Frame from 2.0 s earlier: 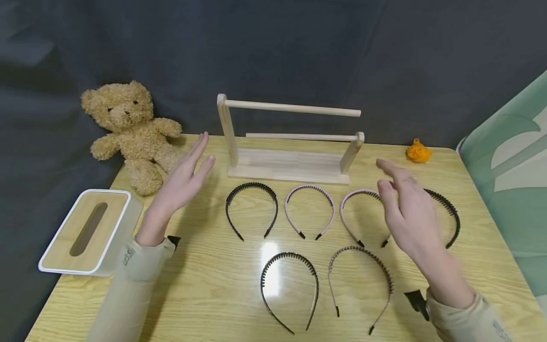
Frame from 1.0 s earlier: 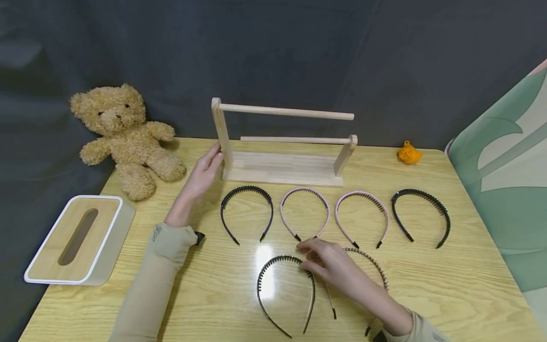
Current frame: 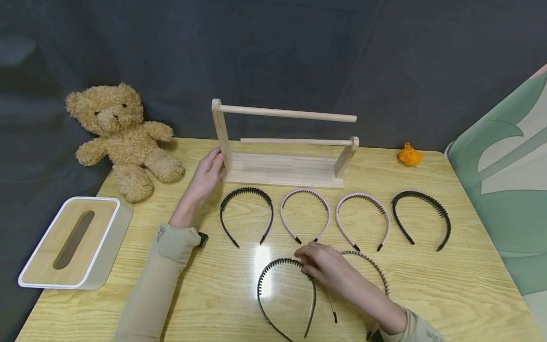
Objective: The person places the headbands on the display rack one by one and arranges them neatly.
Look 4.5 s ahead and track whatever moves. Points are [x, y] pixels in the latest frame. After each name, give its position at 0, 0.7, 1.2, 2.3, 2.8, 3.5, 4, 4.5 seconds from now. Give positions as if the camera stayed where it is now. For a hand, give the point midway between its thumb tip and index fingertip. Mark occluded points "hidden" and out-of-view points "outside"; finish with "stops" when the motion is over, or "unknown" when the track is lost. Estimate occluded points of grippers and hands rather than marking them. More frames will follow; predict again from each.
black headband with silver rhinestones: [285, 260] [286, 259] [288, 247] [313, 207] [335, 184] [371, 155] [381, 140] [384, 122]
right hand: [303, 263] [304, 263] [310, 253] [339, 220] [357, 203] [380, 177] [388, 161] [389, 143]

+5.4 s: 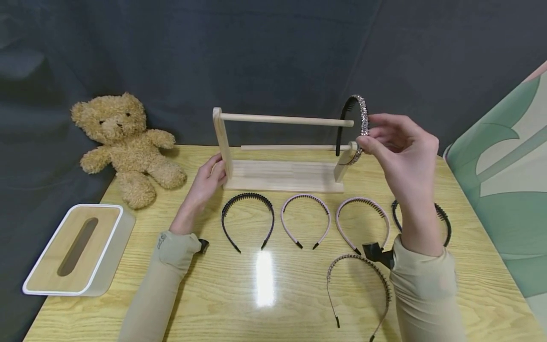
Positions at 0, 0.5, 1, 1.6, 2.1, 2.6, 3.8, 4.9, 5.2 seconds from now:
black headband with silver rhinestones: [363, 109] [345, 104] [329, 100] [302, 98] [281, 97] [263, 98] [234, 112] [232, 117] [233, 122]
right hand: [370, 129] [353, 124] [335, 120] [309, 119] [289, 118] [270, 119] [240, 127] stops

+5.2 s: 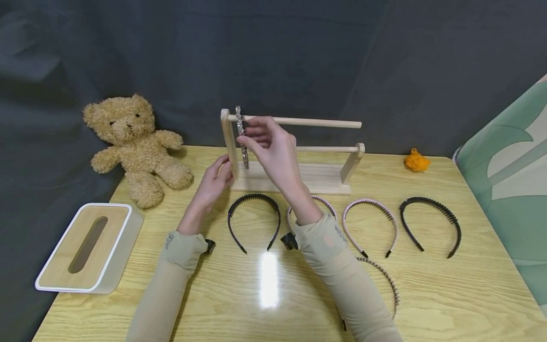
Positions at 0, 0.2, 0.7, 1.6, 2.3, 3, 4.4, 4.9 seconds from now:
right hand: [249, 130] [250, 130] [263, 133] [304, 165] [340, 198] [364, 237] [380, 265] [379, 265]

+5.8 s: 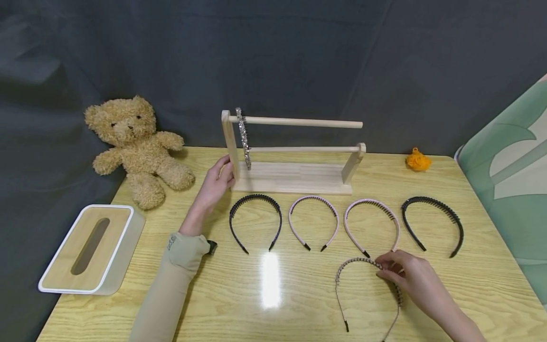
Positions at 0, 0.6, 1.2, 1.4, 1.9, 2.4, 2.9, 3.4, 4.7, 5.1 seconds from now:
thin pink beaded toothed headband: [367, 260] [367, 259] [365, 253] [363, 252] [367, 239] [373, 231] [387, 216] [390, 213] [392, 178] [401, 165]
right hand: [382, 269] [384, 265] [384, 262] [383, 260] [387, 250] [391, 245] [399, 236] [400, 231] [402, 193] [408, 177]

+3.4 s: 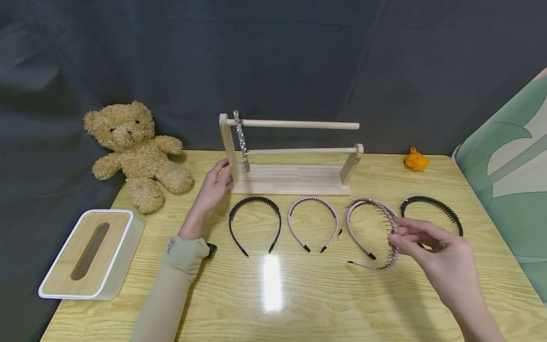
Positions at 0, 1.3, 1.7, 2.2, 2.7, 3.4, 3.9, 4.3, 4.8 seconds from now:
thin pink beaded toothed headband: [388, 213] [389, 178] [398, 165] [400, 146] [403, 130] [386, 116] [366, 115] [350, 110] [328, 109]
right hand: [399, 230] [400, 193] [406, 177] [407, 159] [409, 145] [393, 130] [371, 127] [355, 123] [332, 119]

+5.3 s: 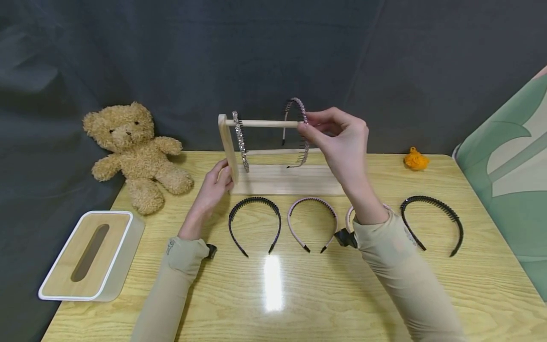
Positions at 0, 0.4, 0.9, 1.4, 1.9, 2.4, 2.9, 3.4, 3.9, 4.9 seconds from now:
thin pink beaded toothed headband: [303, 111] [284, 111] [268, 115] [260, 123] [261, 124] [261, 125] stops
right hand: [307, 121] [287, 121] [269, 124] [263, 128] [264, 130] [273, 132] [307, 140] [352, 159] [399, 177] [444, 197]

